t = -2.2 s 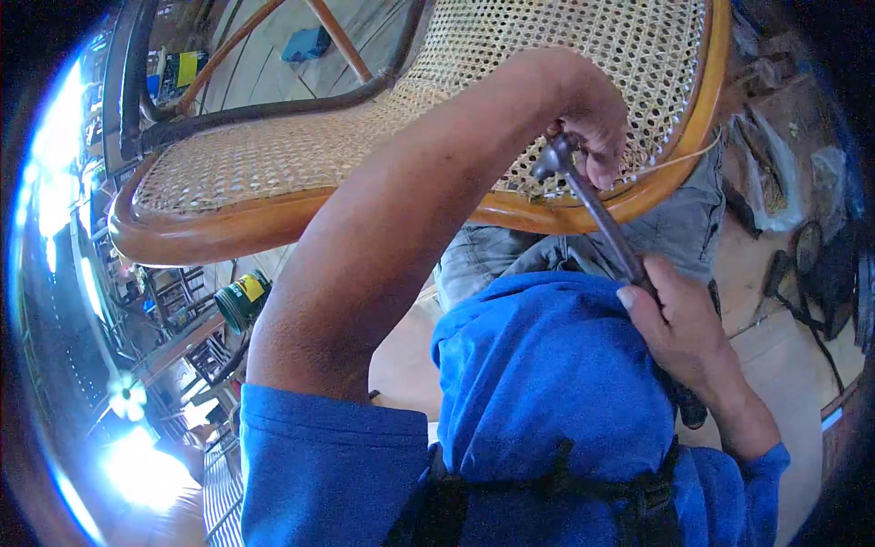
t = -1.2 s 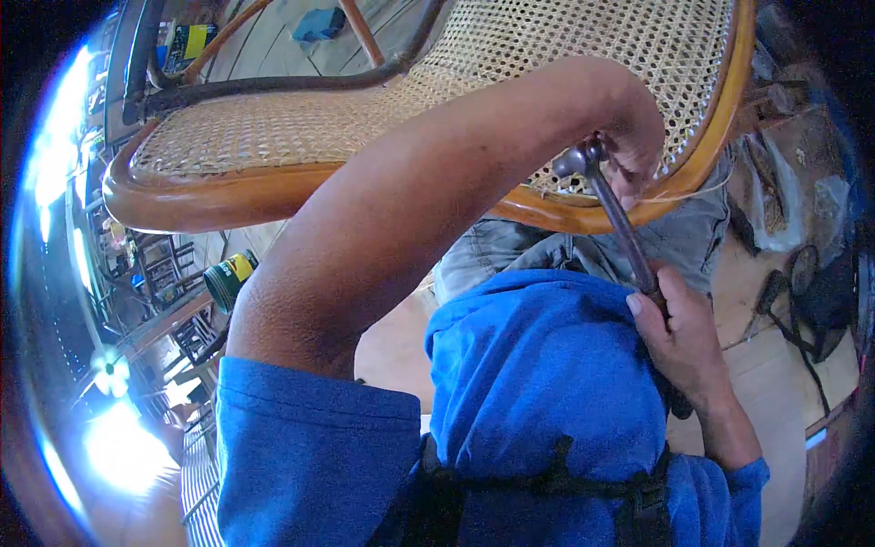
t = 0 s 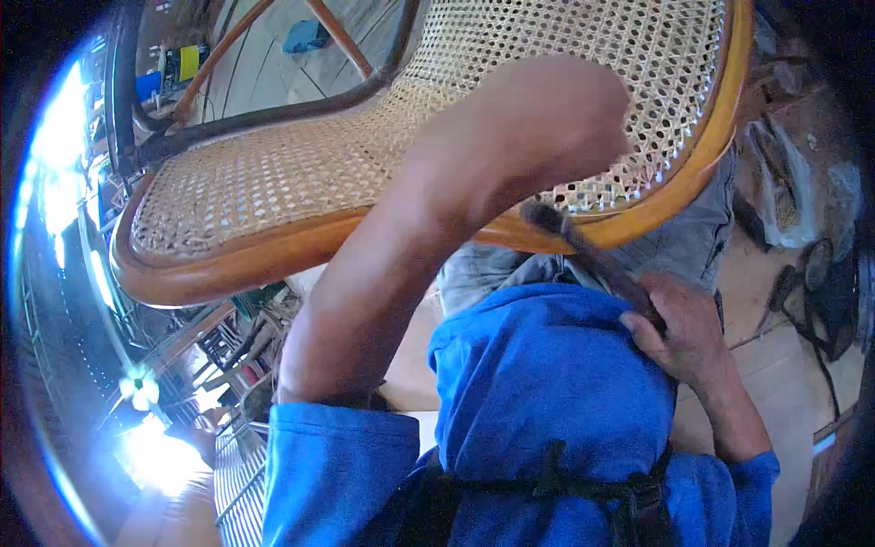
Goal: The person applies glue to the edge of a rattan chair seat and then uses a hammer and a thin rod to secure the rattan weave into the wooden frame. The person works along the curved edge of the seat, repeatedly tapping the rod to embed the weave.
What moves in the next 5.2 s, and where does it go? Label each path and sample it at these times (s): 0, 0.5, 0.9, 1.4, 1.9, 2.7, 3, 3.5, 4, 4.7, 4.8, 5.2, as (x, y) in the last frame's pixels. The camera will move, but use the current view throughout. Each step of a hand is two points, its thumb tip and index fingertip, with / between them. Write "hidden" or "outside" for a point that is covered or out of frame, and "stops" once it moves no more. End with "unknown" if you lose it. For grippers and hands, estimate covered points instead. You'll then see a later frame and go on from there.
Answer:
metal hammer with dark wrapped handle: (623, 282) (599, 282) (587, 279) (587, 279) (587, 279) (587, 279) (587, 279) (587, 279) (627, 314) (625, 264) (623, 266) (632, 266)
long thin rattan binding strip: (656, 200) (637, 209) (681, 170) (670, 204) hidden hidden hidden (694, 205) (655, 211) stops
left hand: (610, 144)/(585, 131) (500, 200)/(478, 197) (507, 198)/(483, 199) (515, 199)/(489, 197) (508, 197)/(485, 186) (508, 201)/(487, 186) (503, 196)/(482, 184) (508, 208)/(479, 192) (503, 154)/(458, 130) (466, 160)/(433, 168) (464, 164)/(433, 172) (468, 174)/(442, 180)
right hand: (628, 322)/(636, 281) (596, 312)/(589, 288) (569, 227)/(561, 207) (555, 219)/(557, 214) (557, 192)/(558, 186) (560, 208)/(573, 219) (554, 187)/(556, 185) (590, 264)/(581, 243) (633, 338)/(654, 317) (632, 314)/(647, 277) stops

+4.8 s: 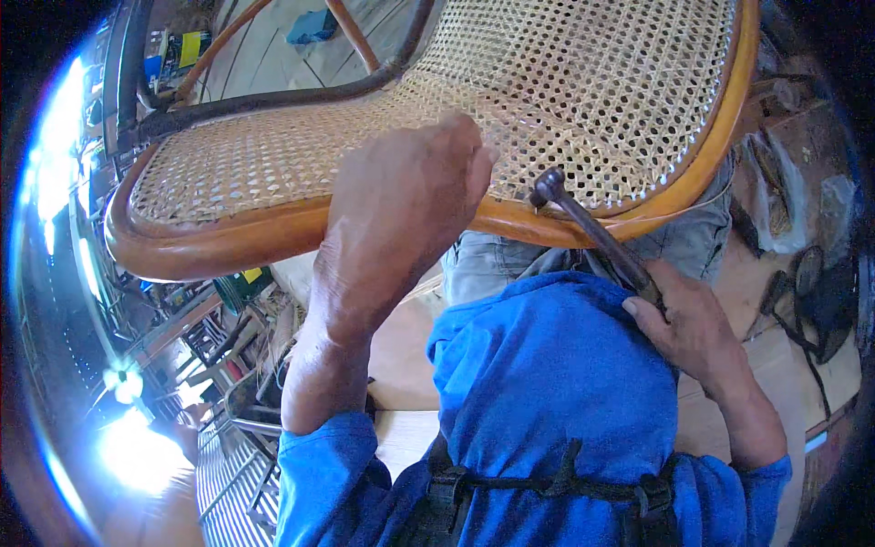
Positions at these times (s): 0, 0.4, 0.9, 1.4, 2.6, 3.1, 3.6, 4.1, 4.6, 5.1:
metal hammer with dark wrapped handle: (626, 263) (635, 264) (643, 264) (634, 276) (624, 256) (626, 235) (636, 268) (701, 278) stops
short rattan sliver: hidden hidden hidden hidden hidden hidden hidden (542, 236) (589, 240) (666, 288)
left hand: (484, 155)/(451, 162) (488, 165)/(460, 170) (488, 170)/(466, 173) (488, 179)/(469, 174) (491, 124)/(466, 130) (444, 178)/(444, 172) (391, 173)/(386, 129) (448, 181)/(575, 176) (548, 209)/(614, 186) (649, 292)/(661, 280)
right hand: (632, 308)/(646, 275) (631, 308)/(645, 273) (640, 302)/(653, 268) (638, 305)/(652, 277) (638, 290)/(646, 261) (637, 262)/(644, 267) (631, 305)/(650, 288) (608, 278)/(616, 257) (603, 257)/(612, 211) (665, 294)/(686, 269)

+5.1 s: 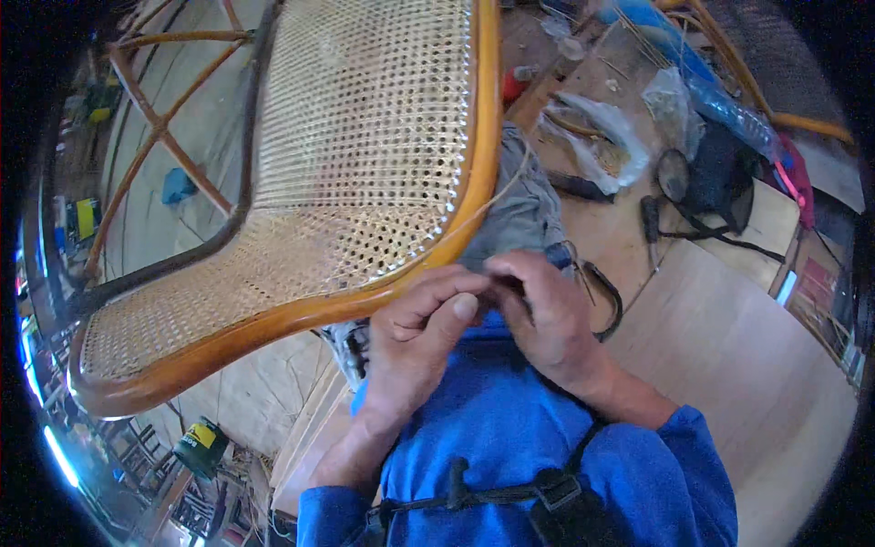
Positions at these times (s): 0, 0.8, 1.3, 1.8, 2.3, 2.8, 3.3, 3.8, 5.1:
cutting pliers with black strap: (593, 280) (598, 269) (631, 255) (623, 279) (595, 275) (594, 270) (598, 262) (580, 263) (557, 294)
short rattan sliver: (484, 290) (485, 271) (503, 229) (561, 228) (589, 249) (586, 251) (569, 226) (567, 218) (559, 270)
left hand: (469, 302)/(477, 286) (485, 282)/(489, 280) (511, 236)/(511, 247) (567, 244)/(564, 248) (585, 265)/(581, 265) (581, 264)/(570, 264) (564, 221)/(564, 221) (557, 212)/(555, 217) (541, 287)/(543, 273)
right hand: (492, 294)/(489, 264) (600, 275)/(605, 255) (620, 272)/(624, 263) (602, 294)/(603, 278) (588, 301)/(587, 269) (587, 297)/(586, 278) (598, 286)/(583, 278) (570, 286)/(573, 266) (602, 266)/(607, 250)

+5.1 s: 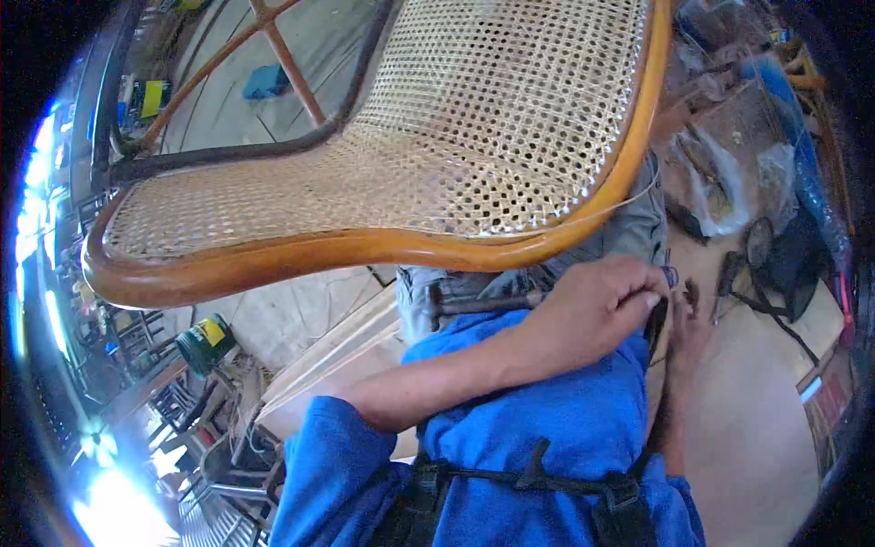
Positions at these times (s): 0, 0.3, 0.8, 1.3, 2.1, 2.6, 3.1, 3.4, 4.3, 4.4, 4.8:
long thin rattan binding strip: (588, 219) (588, 219) (588, 219) (588, 219) (603, 175) (610, 167) (611, 170) (609, 176) hidden hidden hidden
short rattan sliver: (669, 290) (650, 295) (634, 313) (576, 282) (531, 216) hidden hidden hidden hidden hidden hidden
left hand: (649, 300)/(652, 287) (635, 301)/(636, 276) (619, 323)/(630, 302) (552, 300)/(552, 282) (543, 204)/(547, 196) (560, 186)/(553, 184) (556, 181)/(552, 179) (555, 184)/(553, 182) (567, 202)/(579, 186) (570, 202)/(582, 187) (579, 196)/(585, 185)
right hand: (676, 298)/(684, 285) (645, 314)/(648, 298) (642, 320)/(639, 315) (593, 286)/(593, 285) (535, 230)/(535, 220) (506, 220)/(499, 205) (506, 216)/(500, 192) (502, 219)/(501, 204) (525, 219)/(519, 210) (527, 221)/(521, 210) (536, 227)/(529, 208)

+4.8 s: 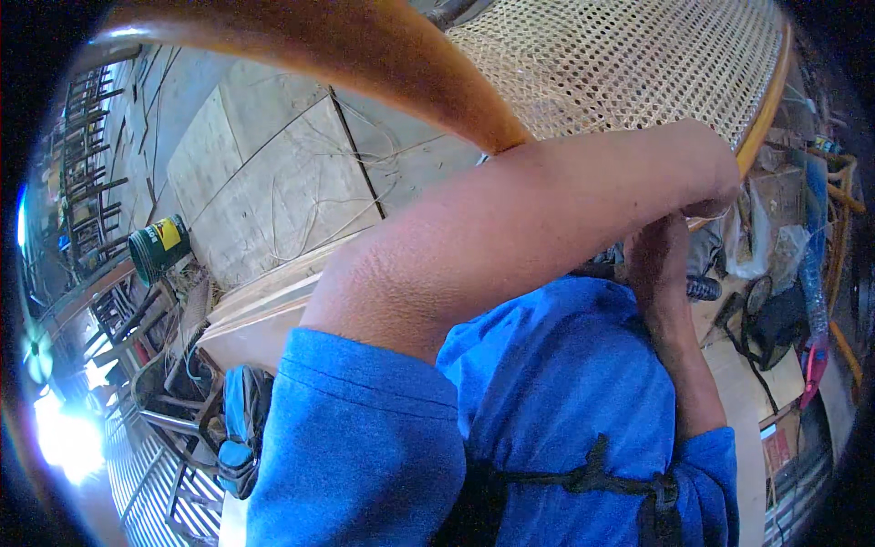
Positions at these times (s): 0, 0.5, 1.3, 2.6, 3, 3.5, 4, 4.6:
metal hammer with dark wrapped handle: (612, 272) (612, 272) (609, 277) (656, 281) (647, 283) (647, 281) (632, 289) (613, 262)
left hand: (688, 202)/(686, 194) (694, 199)/(691, 189) (669, 195)/(657, 183) (653, 201)/(653, 195) (655, 204)/(654, 192) (652, 205)/(651, 193) (656, 206)/(648, 192) (684, 204)/(673, 182)
right hand: (626, 211)/(623, 190) (622, 195)/(622, 170) (627, 286)/(641, 263) (679, 314)/(667, 304) (667, 324)/(663, 309) (671, 310)/(666, 298) (654, 318)/(657, 291) (739, 254)/(740, 252)

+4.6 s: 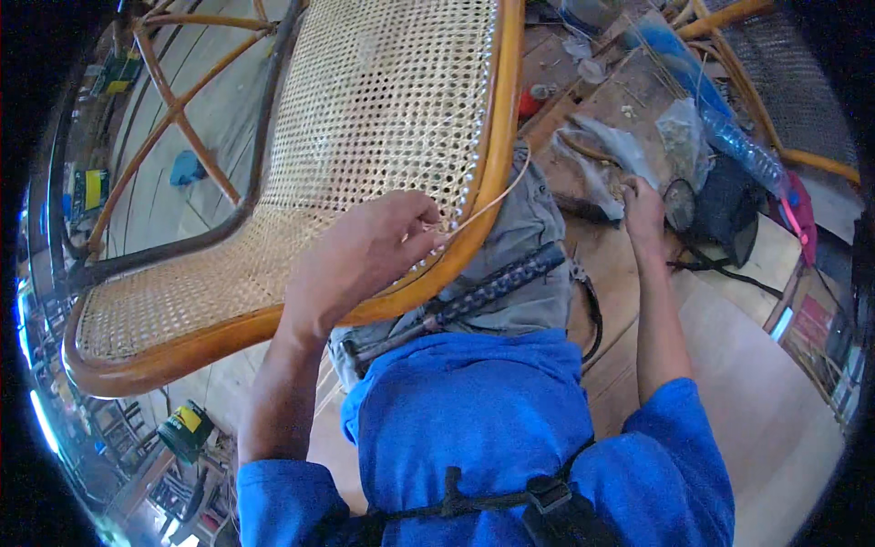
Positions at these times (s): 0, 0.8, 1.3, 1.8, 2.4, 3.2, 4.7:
long thin rattan binding strip: (476, 216) (475, 215) (475, 215) (475, 215) (475, 215) (475, 215) (503, 169)
short rattan sliver: hidden (637, 203) (612, 211) (619, 222) (623, 216) (527, 251) hidden
left hand: (435, 241)/(425, 225) (578, 247)/(575, 232) (594, 172)/(616, 185) (607, 199)/(621, 216) (604, 207)/(612, 215) (473, 155)/(452, 192) (457, 215)/(449, 202)
right hand: (623, 187)/(626, 182) (641, 186)/(638, 180) (624, 205)/(618, 200) (636, 212)/(631, 206) (642, 215)/(636, 212) (532, 249)/(531, 234) (404, 266)/(396, 258)

